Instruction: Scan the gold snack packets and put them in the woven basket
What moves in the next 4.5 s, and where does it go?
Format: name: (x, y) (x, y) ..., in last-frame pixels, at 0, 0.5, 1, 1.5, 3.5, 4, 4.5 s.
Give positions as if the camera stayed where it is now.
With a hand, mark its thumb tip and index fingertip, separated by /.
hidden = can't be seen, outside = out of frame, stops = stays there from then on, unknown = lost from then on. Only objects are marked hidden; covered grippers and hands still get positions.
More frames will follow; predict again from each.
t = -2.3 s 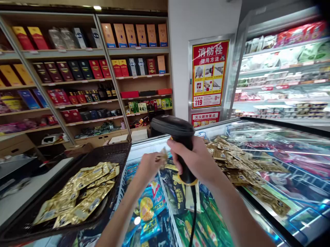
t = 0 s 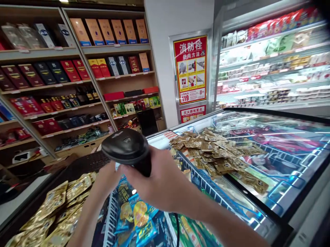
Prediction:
black handheld barcode scanner: (130, 152) (134, 151) (137, 149) (141, 147) (140, 143) (147, 139) (157, 134)

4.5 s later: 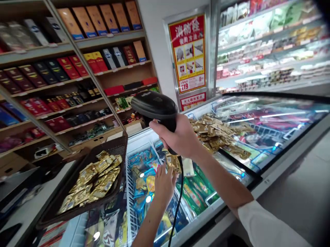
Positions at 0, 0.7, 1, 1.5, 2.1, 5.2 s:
black handheld barcode scanner: (158, 113) (222, 214) (205, 240) outside (230, 243) (165, 211)
gold snack packet: (173, 163) (148, 177) (143, 180) (136, 185) (78, 182) hidden
left hand: (175, 175)/(174, 168) (151, 186)/(149, 184) (144, 194)/(144, 191) (135, 195)/(135, 193) (88, 182)/(75, 183) unknown
right hand: (144, 126)/(149, 131) (208, 235)/(209, 230) outside outside outside outside

